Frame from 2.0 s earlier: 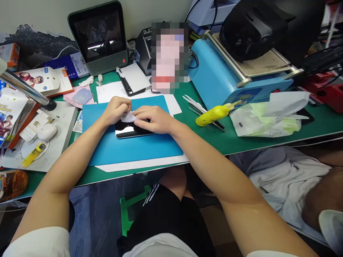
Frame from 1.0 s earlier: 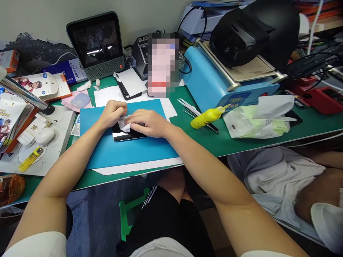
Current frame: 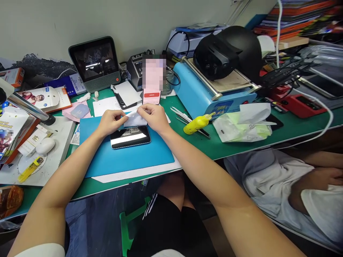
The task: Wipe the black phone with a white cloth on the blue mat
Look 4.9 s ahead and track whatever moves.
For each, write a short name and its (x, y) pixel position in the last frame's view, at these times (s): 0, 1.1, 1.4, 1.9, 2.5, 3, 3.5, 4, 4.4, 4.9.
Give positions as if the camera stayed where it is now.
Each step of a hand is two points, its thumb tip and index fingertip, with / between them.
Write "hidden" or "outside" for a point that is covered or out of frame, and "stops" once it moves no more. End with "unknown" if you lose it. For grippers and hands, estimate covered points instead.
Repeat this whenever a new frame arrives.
white cloth: (135, 119) (134, 119) (134, 118) (134, 117) (133, 118) (133, 123) (118, 137) (117, 135) (119, 135) (122, 137)
left hand: (128, 117)/(126, 121) (128, 114)/(117, 123) (127, 115)/(117, 122) (127, 114)/(118, 122) (128, 116)/(121, 123) (120, 117)/(123, 122) (121, 117)/(125, 122) (120, 114)/(124, 120) (120, 115)/(125, 119) (123, 139)/(121, 125)
right hand: (138, 109)/(137, 113) (136, 112)/(136, 114) (137, 111)/(138, 114) (139, 109)/(140, 113) (139, 112)/(139, 115) (137, 121)/(140, 123) (124, 143)/(118, 144) (119, 147)/(112, 140) (119, 147)/(116, 142) (124, 151)/(118, 144)

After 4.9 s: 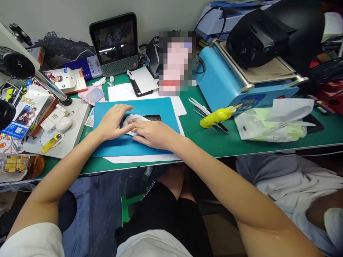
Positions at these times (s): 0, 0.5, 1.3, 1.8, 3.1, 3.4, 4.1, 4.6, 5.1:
white cloth: (134, 123) (132, 119) (154, 123) (153, 116) (153, 122) (153, 118) (155, 124) stops
left hand: (135, 124)/(134, 110) (124, 125)/(131, 113) (134, 134)/(132, 116) (133, 135)/(132, 111) (128, 133)/(133, 114) (128, 133)/(132, 114) (132, 135)/(132, 114) (124, 133)/(132, 117) (133, 137)/(132, 106)
right hand: (135, 136)/(129, 130) (117, 138)/(117, 121) (140, 142)/(148, 123) (135, 132)/(147, 114) (139, 144)/(148, 122) (136, 138)/(147, 115) (140, 145)/(150, 123) (140, 142)/(151, 123) (139, 139)/(150, 122)

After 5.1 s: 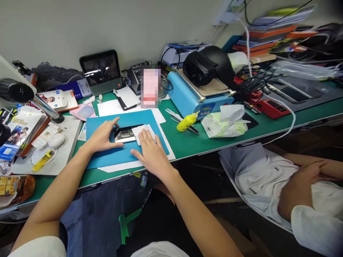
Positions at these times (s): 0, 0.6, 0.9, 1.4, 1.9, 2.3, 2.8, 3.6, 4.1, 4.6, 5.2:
white cloth: (143, 133) (143, 126) (146, 131) (146, 126) (145, 126) (142, 127) (132, 130) (123, 131) (122, 129) (123, 133) (129, 131)
left hand: (125, 144)/(122, 118) (124, 141)/(119, 124) (123, 142)/(117, 130) (122, 142)/(117, 130) (123, 141)/(116, 129) (121, 141)/(115, 127) (121, 142)/(115, 129) (121, 143)/(121, 123) stops
right hand: (130, 146)/(138, 131) (132, 140)/(140, 126) (133, 143)/(140, 128) (136, 139)/(142, 127) (133, 138)/(141, 125) (130, 141)/(138, 126) (116, 145)/(126, 128) (103, 149)/(114, 129) (105, 152)/(112, 132) (110, 153)/(115, 135) (118, 149)/(124, 132)

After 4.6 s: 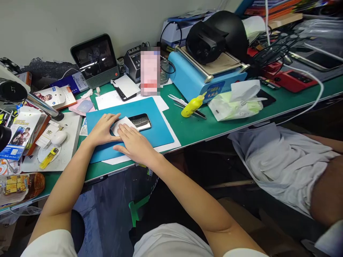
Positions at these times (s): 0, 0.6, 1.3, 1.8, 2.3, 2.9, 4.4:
white cloth: (123, 126) (129, 124) (135, 124) (137, 121) (136, 123) (139, 121) (139, 122)
right hand: (111, 148)/(115, 130) (120, 143)/(124, 125) (122, 137)/(128, 120) (123, 139)/(131, 120) (127, 137)/(132, 122) (132, 131)/(134, 121) (128, 136)/(134, 122)

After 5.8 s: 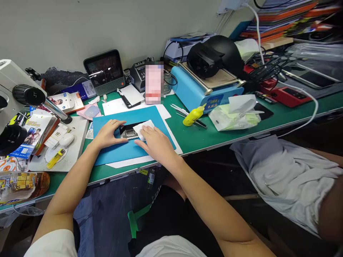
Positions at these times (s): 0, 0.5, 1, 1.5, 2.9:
white cloth: (144, 129) (130, 125) (126, 133) (146, 130) (131, 134)
left hand: (128, 140)/(126, 123) (118, 127)/(123, 114) (116, 125)/(119, 122) (124, 132)/(122, 126) (115, 127)/(117, 126)
right hand: (135, 139)/(139, 130) (118, 140)/(125, 124) (113, 151)/(119, 132) (137, 148)/(141, 131) (122, 153)/(127, 136)

